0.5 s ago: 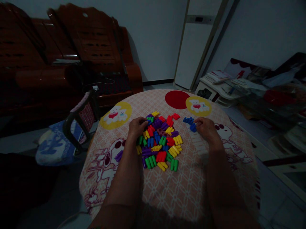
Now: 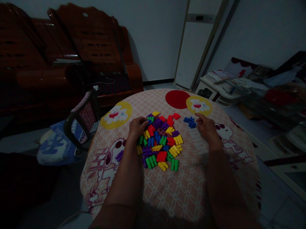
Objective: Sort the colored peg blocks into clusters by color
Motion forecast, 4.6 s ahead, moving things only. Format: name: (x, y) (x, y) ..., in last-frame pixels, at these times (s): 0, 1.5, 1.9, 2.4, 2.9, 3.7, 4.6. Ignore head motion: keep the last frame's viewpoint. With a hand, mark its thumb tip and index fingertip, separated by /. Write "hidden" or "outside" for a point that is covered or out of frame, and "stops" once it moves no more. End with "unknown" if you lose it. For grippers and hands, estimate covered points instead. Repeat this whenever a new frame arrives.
blue peg block: (148, 118) (148, 118) (150, 120) (165, 125) (193, 117) (189, 120) (190, 120)
left hand: (147, 122)/(147, 121) (147, 123)/(147, 121) (150, 122)/(149, 119) (166, 127)/(165, 125) (159, 121)/(160, 120) (153, 119)/(153, 118) (147, 131)/(154, 121)
right hand: (200, 125)/(195, 115) (195, 125)/(194, 120) (196, 119)/(192, 114) (166, 127)/(165, 128) (195, 117)/(193, 115) (190, 121)/(189, 120) (155, 138)/(154, 135)

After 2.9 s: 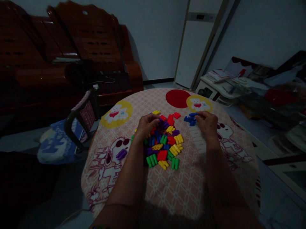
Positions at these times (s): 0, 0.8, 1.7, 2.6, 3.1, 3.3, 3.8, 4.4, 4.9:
blue peg block: (152, 141) (152, 141) (152, 141) hidden hidden hidden (173, 120) (188, 120) (189, 120)
left hand: (160, 120)/(160, 119) (153, 118)/(154, 117) (147, 130)/(154, 120) (143, 128)/(151, 119) (144, 128)/(152, 120) (145, 125)/(150, 119) stops
right hand: (196, 116)/(194, 114) (190, 121)/(190, 119) (155, 137)/(154, 134) (154, 137)/(151, 134) (147, 140)/(148, 136) (147, 141)/(146, 139) (173, 123)/(170, 122) (189, 122)/(188, 121) (173, 124)/(172, 125)

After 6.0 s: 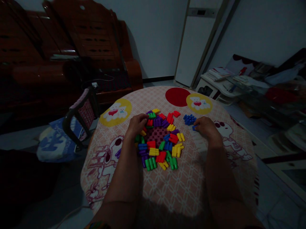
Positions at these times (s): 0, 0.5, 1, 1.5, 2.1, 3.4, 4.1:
blue peg block: (195, 127) (196, 121) (194, 123) stops
blue peg block: (168, 146) (168, 146) (168, 146) (168, 146) (168, 146) (200, 123) (196, 122)
right hand: (196, 128)/(193, 126) (199, 123)/(197, 121) (198, 125)/(196, 123) (197, 125)/(194, 123) (169, 143)/(167, 143) (202, 119)/(200, 117) (198, 116)/(197, 112)

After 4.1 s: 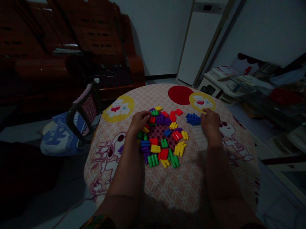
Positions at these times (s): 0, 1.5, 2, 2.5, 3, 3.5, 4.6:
blue peg block: (168, 133) (190, 118) (191, 120) (191, 121) (191, 121) (191, 121) hidden
blue peg block: (145, 144) (145, 144) (145, 144) (163, 129) (182, 113) (199, 114) (196, 116)
left hand: (149, 117)/(152, 115) (149, 116)/(152, 114) (149, 116)/(151, 114) (149, 115)/(151, 114) (149, 115)/(151, 114) (149, 116)/(151, 114) (130, 112)/(131, 109)
right hand: (201, 115)/(200, 111) (193, 121)/(190, 119) (183, 119)/(181, 120) (143, 149)/(139, 151) (182, 115)/(179, 111) (201, 112)/(198, 109) (141, 138)/(136, 131)

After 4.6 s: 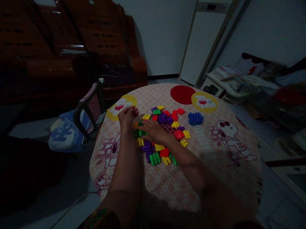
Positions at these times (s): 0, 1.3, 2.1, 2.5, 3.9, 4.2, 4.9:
red peg block: (179, 134) (179, 134) (179, 134) (179, 134) (179, 134) (175, 142) (212, 128)
left hand: (133, 111)/(134, 108) (135, 112)/(135, 110) (122, 115)/(122, 112) (129, 115)/(129, 112) (137, 114)/(138, 112) stops
right hand: (143, 136)/(139, 129) (169, 151)/(165, 147) (174, 138)/(169, 134) (175, 137)/(171, 132) (180, 135)/(176, 132) (173, 142)/(171, 137) (210, 131)/(209, 125)

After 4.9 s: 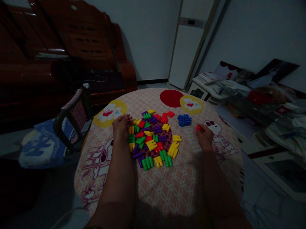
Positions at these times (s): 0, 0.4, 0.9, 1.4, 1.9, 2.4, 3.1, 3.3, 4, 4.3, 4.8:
red peg block: (199, 128) (199, 127) (203, 123) (206, 120) stops
red peg block: (164, 118) (164, 118) (164, 118) (165, 118) (166, 119) (173, 123) (172, 126) (173, 130) (201, 128) (216, 120) (212, 119)
left hand: (128, 118)/(128, 116) (149, 116)/(150, 114) (167, 129)/(168, 123) (166, 127)/(167, 123) (164, 123)/(167, 124) (170, 125)/(172, 127) (170, 126)/(169, 123) (171, 127)/(170, 124) (167, 123)/(167, 123) stops
right hand: (198, 130)/(197, 125) (198, 129)/(197, 124) (204, 124)/(203, 120) (207, 122)/(208, 117) (183, 120)/(180, 117) (177, 120)/(173, 122) (172, 126)/(175, 124) (173, 128)/(173, 125) (204, 127)/(203, 126) (217, 121)/(217, 118) (213, 120)/(213, 117)

